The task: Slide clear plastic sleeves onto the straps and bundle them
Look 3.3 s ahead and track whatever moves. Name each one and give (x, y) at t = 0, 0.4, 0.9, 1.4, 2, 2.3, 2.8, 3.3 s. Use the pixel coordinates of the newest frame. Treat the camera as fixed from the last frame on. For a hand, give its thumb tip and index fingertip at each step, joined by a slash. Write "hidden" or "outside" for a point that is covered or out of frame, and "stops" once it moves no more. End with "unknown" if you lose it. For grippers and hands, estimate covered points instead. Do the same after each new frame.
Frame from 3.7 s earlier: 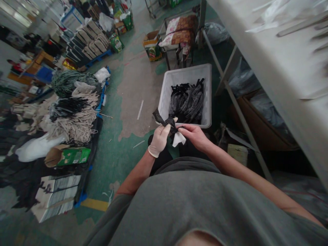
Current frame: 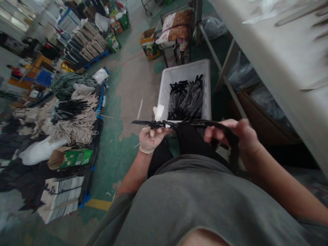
black tie strip with white tag: (182, 124) (173, 123) (182, 126) (179, 133) (174, 130) (175, 132) (169, 112) (180, 100)
left hand: (150, 124)/(152, 139) (152, 120)/(156, 131) (181, 133)/(180, 128) unknown
right hand: (221, 127)/(206, 135) (176, 134)/(173, 132) (184, 134)/(177, 135) (191, 145)/(184, 146) (230, 112)/(227, 112) (245, 108)/(238, 113) (226, 91)/(218, 95) (236, 100)/(229, 98)

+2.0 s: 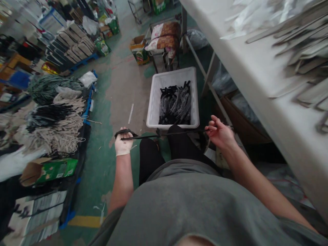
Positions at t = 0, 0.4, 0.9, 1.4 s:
black tie strip with white tag: (164, 135) (166, 136) (159, 116) (170, 105)
left hand: (122, 134)/(123, 129) (125, 141)/(127, 137) (127, 118)/(131, 118) (140, 99)/(144, 100)
right hand: (215, 117)/(212, 117) (227, 113)/(221, 117) (211, 97)/(204, 101) (220, 105)/(214, 103)

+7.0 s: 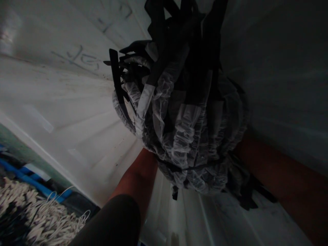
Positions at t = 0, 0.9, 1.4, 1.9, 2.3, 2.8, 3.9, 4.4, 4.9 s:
black tie strip with white tag: hidden hidden hidden (188, 147) (212, 165) (193, 181) (189, 158) (192, 146) (190, 147)
bundle of black straps in clear sleeves: hidden hidden hidden (187, 112) (198, 122) hidden hidden hidden hidden

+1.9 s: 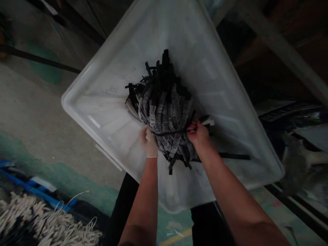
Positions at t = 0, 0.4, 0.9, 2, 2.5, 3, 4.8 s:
black tie strip with white tag: (172, 133) (184, 140) (172, 144) (172, 137) (171, 129) (171, 131) (176, 136)
left hand: (150, 129)/(150, 126) (183, 141)/(184, 138) (148, 127)/(154, 129) (151, 124)/(158, 121) (139, 125)/(144, 125) (152, 126)/(158, 128) (171, 134)/(176, 130)
right hand: (194, 119)/(195, 120) (191, 125)/(191, 128) (199, 124)/(197, 130) (178, 138)/(175, 129) (199, 124)/(196, 126) (173, 129)/(171, 129) (180, 138)/(177, 136)

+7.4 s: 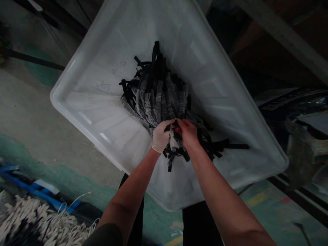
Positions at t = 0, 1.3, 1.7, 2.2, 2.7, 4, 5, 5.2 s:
black tie strip with white tag: (174, 126) (172, 126) (167, 127) (170, 124) (179, 124) (180, 126) (176, 116) (176, 117)
left hand: (171, 126)/(174, 121) (156, 113)/(156, 128) (147, 121)/(148, 132) (161, 101)/(161, 115) (184, 110)/(183, 107) (176, 126)/(180, 124) (175, 117)/(175, 112) (175, 119)/(174, 112)
right hand: (177, 119)/(177, 121) (176, 114)/(180, 121) (178, 111)/(184, 117) (180, 122)/(176, 121) unknown

